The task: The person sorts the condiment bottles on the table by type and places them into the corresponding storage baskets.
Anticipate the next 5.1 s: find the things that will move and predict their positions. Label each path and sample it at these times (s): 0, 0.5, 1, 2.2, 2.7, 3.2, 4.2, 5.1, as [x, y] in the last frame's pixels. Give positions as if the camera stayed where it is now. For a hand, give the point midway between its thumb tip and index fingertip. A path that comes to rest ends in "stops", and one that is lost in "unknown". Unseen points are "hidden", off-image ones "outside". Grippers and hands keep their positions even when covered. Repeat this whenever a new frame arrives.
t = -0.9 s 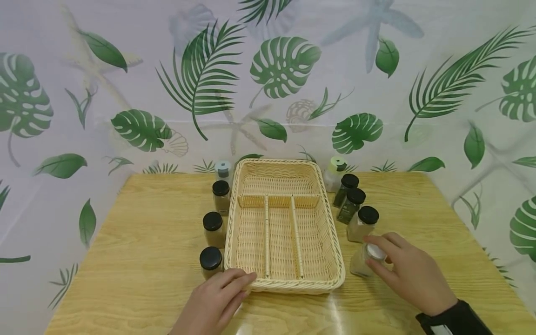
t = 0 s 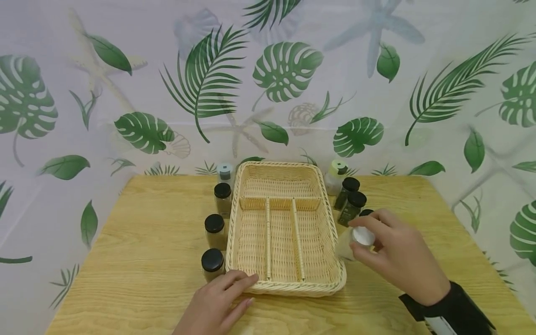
white-lidded jar of pale seasoning: [353, 244] [333, 247] [323, 252] [318, 254] [315, 258] stops
black-lidded jar of beige seasoning: [365, 216] [365, 216] [365, 216] [365, 216] [365, 216] [365, 216] [365, 216] [359, 232]
right hand: [353, 231] [333, 234] [325, 238] [319, 241] [315, 242] [312, 242] [360, 221] [365, 213]

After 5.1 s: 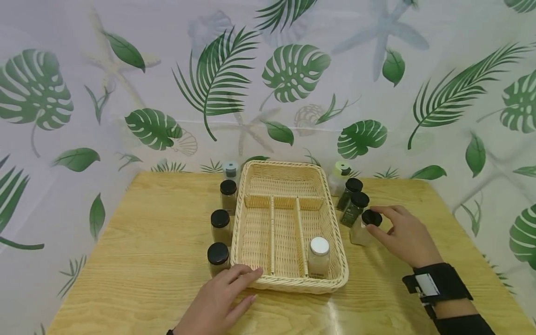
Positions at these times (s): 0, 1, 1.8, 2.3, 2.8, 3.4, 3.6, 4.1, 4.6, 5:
black-lidded jar of beige seasoning: [364, 228] [366, 229] [365, 230] [362, 231] [360, 228] [355, 219] [351, 212] [333, 207] [323, 208] [317, 215]
right hand: [368, 213] [364, 213] [361, 214] [361, 217] [360, 213] [355, 203] [352, 198] [335, 192] [324, 193] [318, 199]

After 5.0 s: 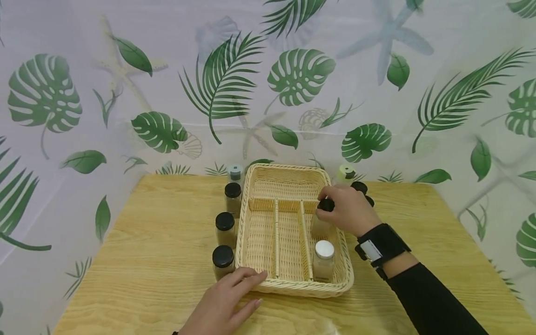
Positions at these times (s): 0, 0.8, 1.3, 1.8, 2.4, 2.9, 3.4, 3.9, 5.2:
black-lidded jar of green herbs: [368, 202] [368, 202] [368, 202] [368, 202] [368, 202] [368, 202] [368, 202] [359, 216] [363, 224]
right hand: [323, 202] [323, 205] [322, 207] [321, 207] [318, 208] [321, 208] [350, 209] [355, 202] [357, 203]

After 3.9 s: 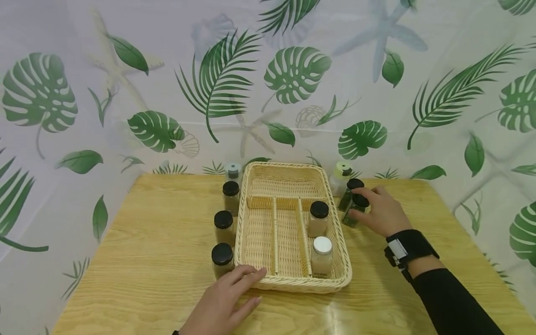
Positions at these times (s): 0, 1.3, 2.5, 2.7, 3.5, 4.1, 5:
black-lidded jar of green herbs: [355, 210] [357, 214] [322, 214] [313, 217] [292, 241] [289, 253] [287, 253]
right hand: [352, 198] [354, 200] [323, 200] [315, 204] [292, 228] [290, 238] [289, 238]

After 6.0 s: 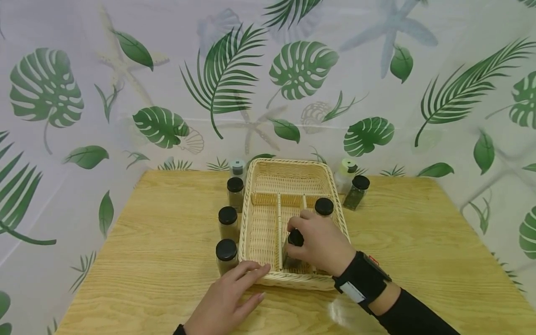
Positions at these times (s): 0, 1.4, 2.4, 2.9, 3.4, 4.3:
right hand: [295, 234] [351, 212] [363, 193] [356, 185] [355, 180] [350, 181]

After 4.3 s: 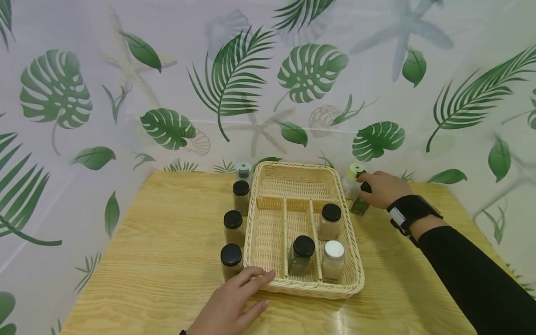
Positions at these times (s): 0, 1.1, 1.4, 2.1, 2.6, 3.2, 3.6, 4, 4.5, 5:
black-lidded jar of dark green seasoning: [362, 198] [361, 200] [362, 199] [362, 198] [356, 192] [345, 188] [333, 188] [319, 189] [303, 195] [300, 202]
right hand: [358, 186] [359, 188] [359, 188] [358, 186] [355, 180] [343, 175] [333, 174] [320, 176] [305, 182] [301, 189]

